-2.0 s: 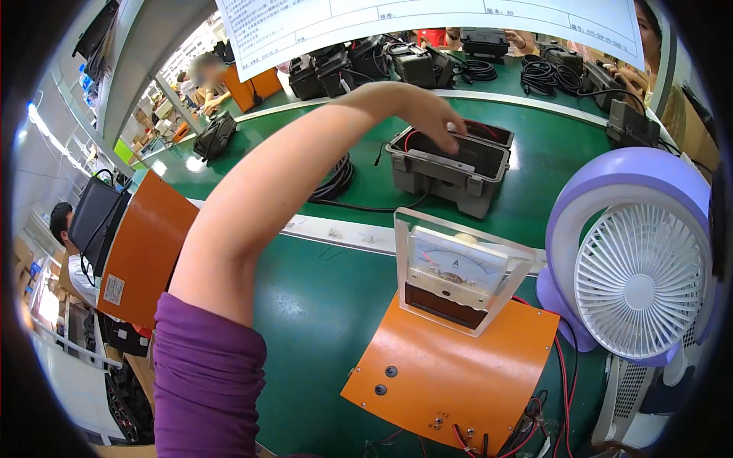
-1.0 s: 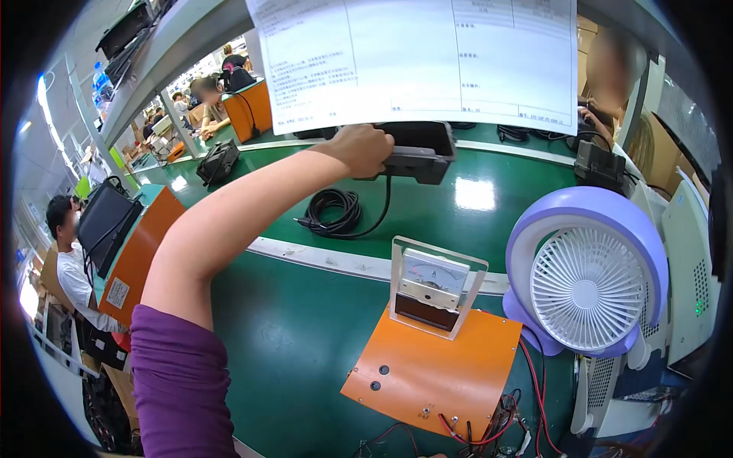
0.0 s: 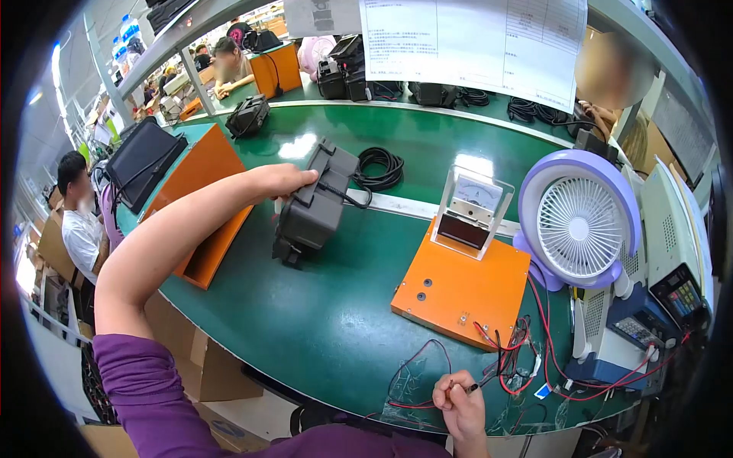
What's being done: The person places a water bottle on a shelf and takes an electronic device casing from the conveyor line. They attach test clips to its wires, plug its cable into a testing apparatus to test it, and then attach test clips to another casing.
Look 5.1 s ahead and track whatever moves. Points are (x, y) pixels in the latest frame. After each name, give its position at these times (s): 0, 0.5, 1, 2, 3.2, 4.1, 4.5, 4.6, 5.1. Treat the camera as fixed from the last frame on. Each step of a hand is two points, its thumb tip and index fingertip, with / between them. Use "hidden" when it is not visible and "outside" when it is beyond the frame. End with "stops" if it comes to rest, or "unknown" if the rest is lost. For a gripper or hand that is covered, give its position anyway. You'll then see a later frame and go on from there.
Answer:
gray hinged device casing: (314, 204) (286, 201) (297, 316) (342, 273) stops
coiled black corrugated cable: (378, 168) (373, 173) (341, 232) (345, 203) (348, 236) (335, 237) stops
black barrel plug test lead: (478, 385) (448, 395) (449, 384) (479, 375) hidden (487, 370) stops
left hand: (319, 171)/(304, 198) (257, 200)/(281, 199) (263, 348)/(302, 355) (346, 197)/(347, 174) (349, 213)/(359, 191) (348, 237)/(352, 205) (350, 232)/(344, 213) stops
right hand: (455, 385)/(443, 386) (419, 400)/(413, 395) (423, 387)/(417, 385) (456, 378)/(447, 380) (466, 373)/(454, 374) (467, 370)/(457, 372) (468, 370)/(456, 372) (468, 370)/(455, 372) (460, 376)/(458, 381)

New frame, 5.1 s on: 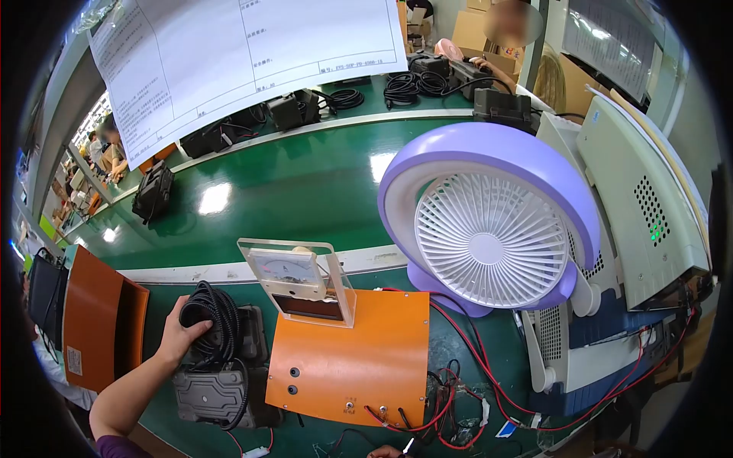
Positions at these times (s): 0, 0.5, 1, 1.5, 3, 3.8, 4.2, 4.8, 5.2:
coiled black corrugated cable: (210, 325) (216, 300) (186, 279) (206, 303) stops
black barrel plug test lead: (408, 447) (409, 446) (410, 450) (409, 450) hidden hidden outside hidden hidden
left hand: (210, 326)/(200, 301) (217, 300)/(209, 272) (177, 270)/(180, 237) (163, 313)/(159, 284) (183, 418)/(177, 414) outside outside outside outside
right hand: (377, 456)/outside outside (380, 457)/outside outside (278, 445)/(283, 439) unknown

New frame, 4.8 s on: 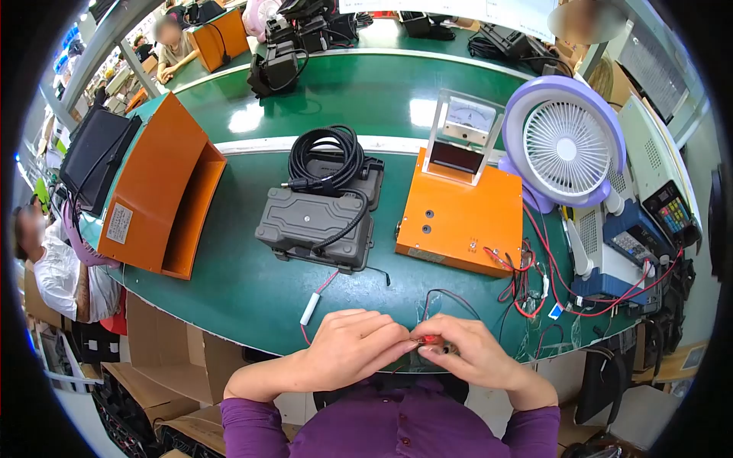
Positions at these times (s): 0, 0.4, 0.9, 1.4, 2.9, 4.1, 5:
yellow-sleeved test clip on black lead: hidden hidden (429, 344) hidden (404, 287) (426, 297) (426, 297)
left hand: (409, 348)/(397, 340) (416, 356)/(411, 343) (408, 365)/(399, 354) (338, 321)/(340, 302) (382, 285)/(384, 273) (293, 340)/(305, 327) (304, 384)/(301, 378)
right hand: (420, 355)/(417, 336) (423, 347)/(422, 330) (425, 361)/(447, 333) (550, 302)/(546, 304) (408, 289)/(416, 284) (541, 292)/(517, 293) (413, 337)/(404, 326)

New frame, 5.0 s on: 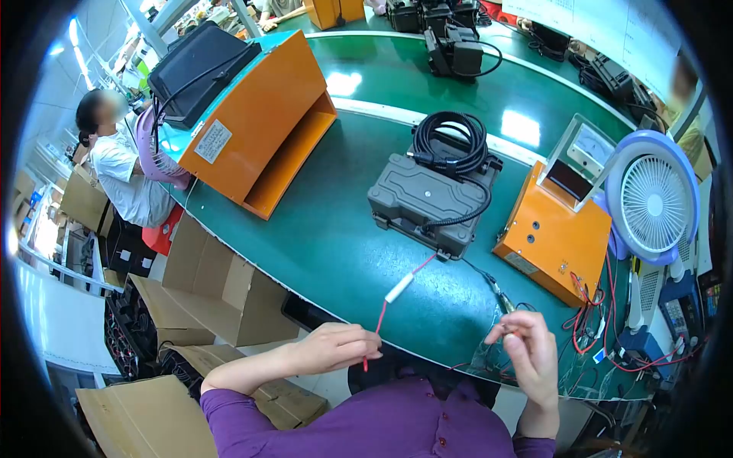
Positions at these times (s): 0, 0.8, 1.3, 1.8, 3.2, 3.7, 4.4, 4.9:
gray hinged device casing: (433, 197) (433, 197) (433, 197) (433, 197) (433, 197) (441, 250) (437, 251) (443, 237)
test clip on red lead: (512, 332) (466, 357) (436, 359) (436, 353) hidden (462, 383) stops
black barrel plug test lead: hidden hidden hidden hidden (345, 315) (397, 304) hidden hidden
left hand: (370, 358)/(373, 351) (422, 334)/(428, 317) (421, 327)/(422, 309) (417, 321)/(420, 305) (357, 332)/(363, 324) (398, 315)/(389, 297) (411, 303)/(410, 297) (419, 292)/(420, 277)
right hand: (507, 336)/(501, 324) (455, 341)/(459, 325) (440, 337)/(448, 323) (444, 334)/(448, 320) (406, 343)/(412, 334) (423, 291)/(423, 284) (439, 306)/(433, 281) (586, 287)/(586, 280)

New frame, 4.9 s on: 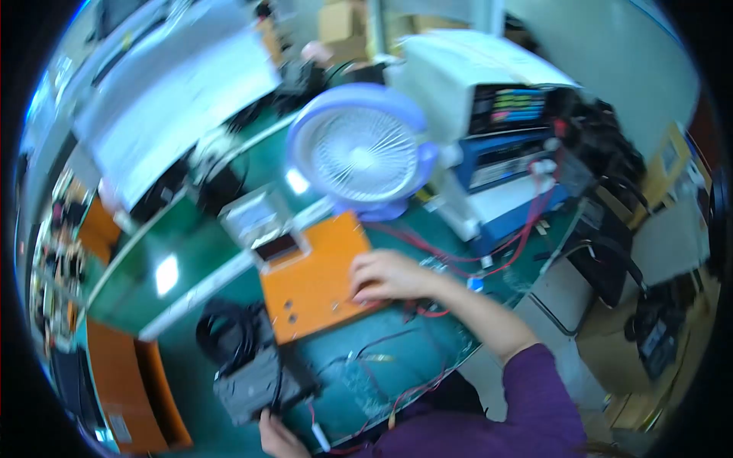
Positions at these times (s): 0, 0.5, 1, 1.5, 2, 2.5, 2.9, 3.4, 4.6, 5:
coiled black corrugated cable: (228, 333) (228, 333) (228, 333) (222, 327) (269, 261) (314, 252) (307, 233) (308, 265) stops
black barrel plug test lead: hidden hidden (270, 423) (264, 415) (264, 413) (264, 413) (264, 413) (264, 413) (278, 434) (284, 437)
left hand: (274, 418)/(265, 409) (275, 424)/(266, 409) (282, 424)/(274, 408) (278, 423)/(268, 407) (272, 415)/(261, 413) (271, 414)/(265, 418) (268, 417)/(263, 420) (272, 419)/(265, 420) (279, 431)/(277, 432) (284, 435)/(283, 436)
right hand: (361, 299)/(358, 292) (355, 296)/(357, 290) (368, 309)/(361, 290) (231, 361)/(220, 345) (250, 328)/(235, 293) (306, 301)/(308, 300) (304, 295)/(303, 295) (231, 313)/(224, 309) (335, 306)/(331, 294) (336, 306)/(332, 298)

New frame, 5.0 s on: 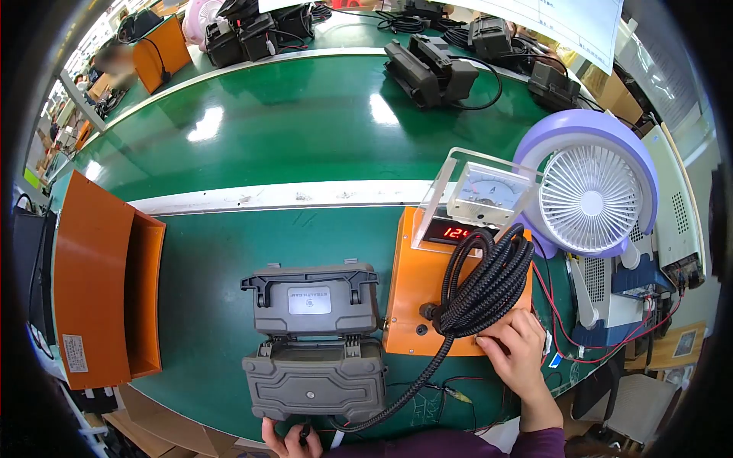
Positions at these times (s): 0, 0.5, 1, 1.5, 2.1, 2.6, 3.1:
coiled black corrugated cable: (482, 281) (482, 281) (482, 281) (476, 252) (463, 260) (260, 326) (260, 326)
black barrel plug test lead: (305, 434) (305, 433) (305, 431) (306, 429) (305, 426) (293, 411) (293, 411)
left hand: (301, 427)/(301, 430) (303, 426)/(299, 424) (304, 425)/(300, 424) (307, 426)/(298, 423) (307, 429)/(297, 424) (327, 447)/(341, 447) outside
right hand: (480, 341)/(485, 332) (469, 361)/(482, 330) (470, 357)/(481, 339) (441, 339)/(435, 311) (368, 344)/(347, 322) outside/(355, 452) outside

